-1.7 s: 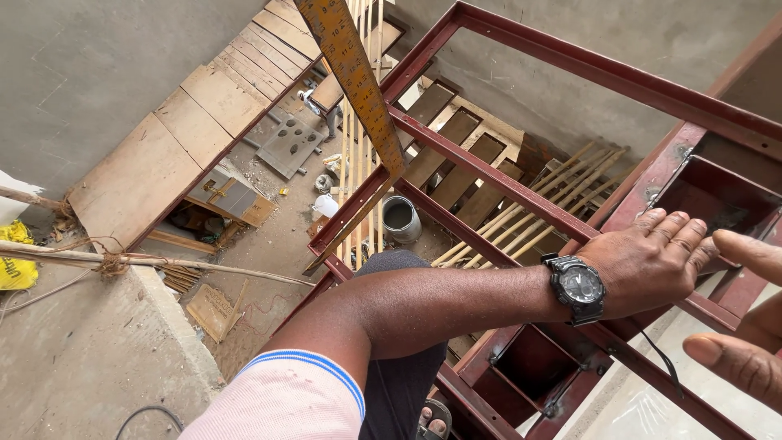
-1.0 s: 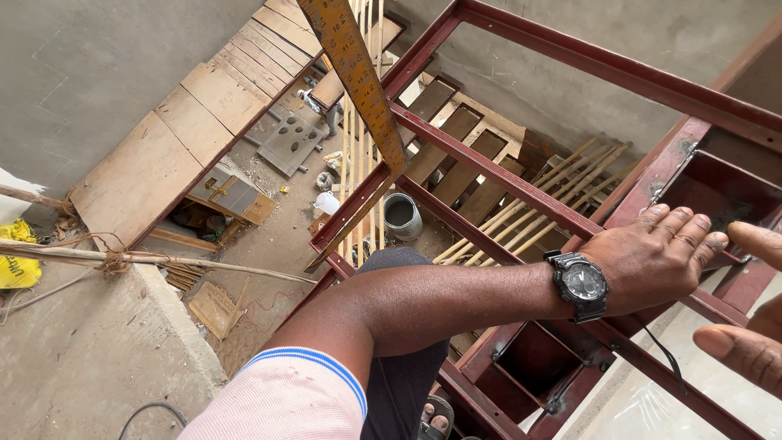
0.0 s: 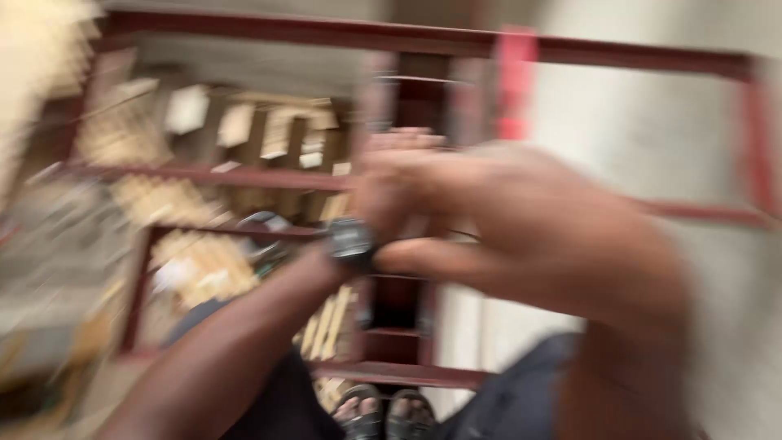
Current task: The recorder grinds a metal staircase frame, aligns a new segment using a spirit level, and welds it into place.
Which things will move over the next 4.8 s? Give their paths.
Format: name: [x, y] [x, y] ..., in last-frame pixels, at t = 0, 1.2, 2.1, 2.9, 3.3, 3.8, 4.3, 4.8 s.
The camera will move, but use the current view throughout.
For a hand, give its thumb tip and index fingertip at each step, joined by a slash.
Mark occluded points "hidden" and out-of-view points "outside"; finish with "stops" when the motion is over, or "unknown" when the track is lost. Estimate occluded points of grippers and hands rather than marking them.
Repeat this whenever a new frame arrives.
maroon rectangular steel tread frame: hidden [448, 111] [447, 128] [443, 116] [445, 117] [441, 112] [435, 123] [438, 124]
right hand: [426, 254]/[410, 169] [498, 432]/[460, 372] [433, 371]/[396, 340] outside/[465, 370] outside/[467, 370] outside/[477, 377] [477, 420]/[459, 362] [480, 411]/[459, 355]

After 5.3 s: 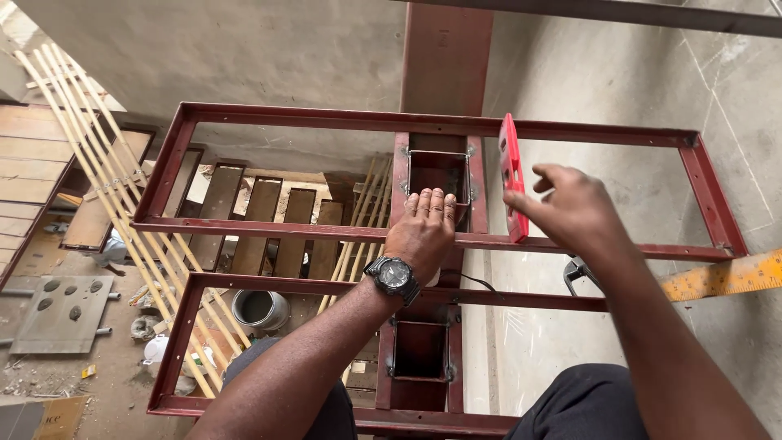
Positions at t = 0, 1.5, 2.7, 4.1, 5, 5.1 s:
right hand: [505, 203]/[538, 171] [478, 78]/[479, 60] [459, 360]/[442, 331] [515, 272]/[511, 257] [448, 403]/[437, 385] [448, 402]/[432, 384]

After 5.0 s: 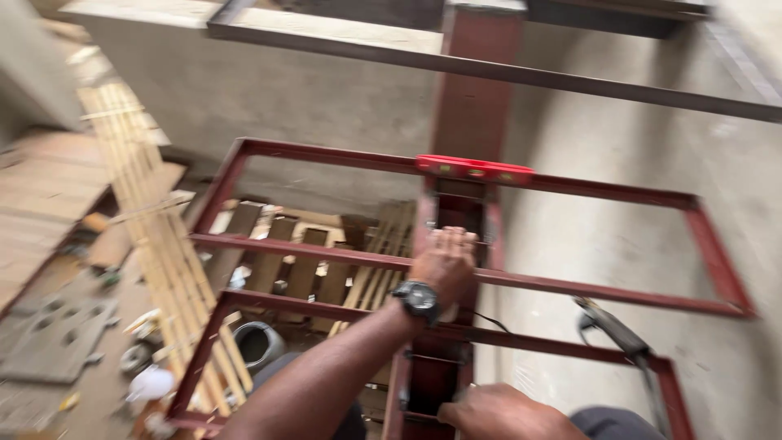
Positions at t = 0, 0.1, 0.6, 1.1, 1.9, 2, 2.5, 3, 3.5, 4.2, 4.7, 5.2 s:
right hand: [462, 436]/[451, 419] [463, 436]/[447, 418] outside/[457, 398] outside/[458, 392] [686, 262]/[714, 248] [710, 263]/[752, 250] [726, 277]/[749, 275] [740, 280]/[748, 275] [740, 282]/[745, 275] stops

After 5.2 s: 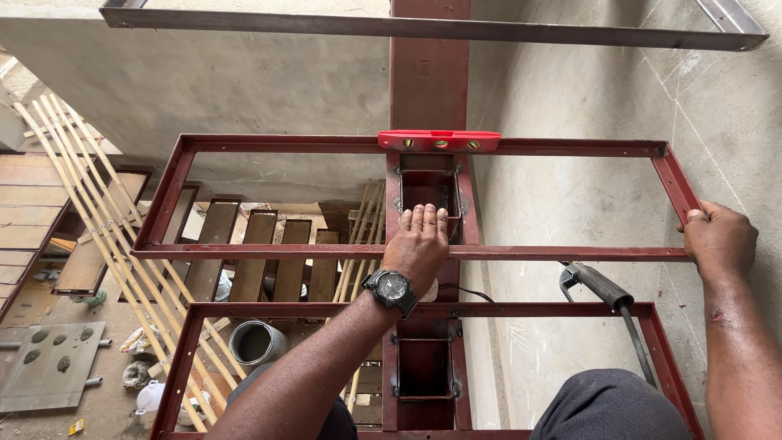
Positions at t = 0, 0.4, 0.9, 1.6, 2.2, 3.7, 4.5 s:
black welding electrode holder: [595, 285] [595, 285] [595, 285] [595, 285] [593, 281] [593, 267] [669, 318]
right hand: [696, 214]/[698, 209] [698, 214]/[701, 209] [697, 214]/[697, 211] [686, 209]/[703, 211] [594, 276]/[599, 272] [598, 290]/[617, 267] [687, 349]/[680, 309]

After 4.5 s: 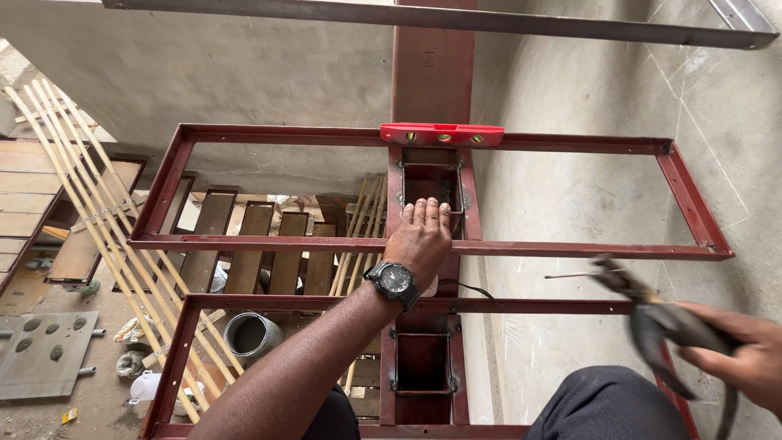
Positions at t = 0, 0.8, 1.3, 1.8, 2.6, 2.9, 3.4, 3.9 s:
black welding electrode holder: [666, 320] [538, 166] [518, 184] [513, 187] [511, 189] [510, 189] [532, 180] [625, 315]
left hand: [427, 239]/[443, 204] [428, 241]/[443, 202] [428, 239]/[443, 202] [428, 240]/[444, 202] [430, 239]/[440, 205] [431, 237]/[443, 200] [430, 244]/[439, 219] [428, 241]/[446, 204]
right hand: [683, 352]/[678, 312] [545, 199]/[556, 171] [525, 213]/[540, 181] [521, 217]/[534, 185] [519, 221]/[533, 183] [519, 221]/[534, 184] [534, 219]/[548, 179] [651, 332]/[632, 285]

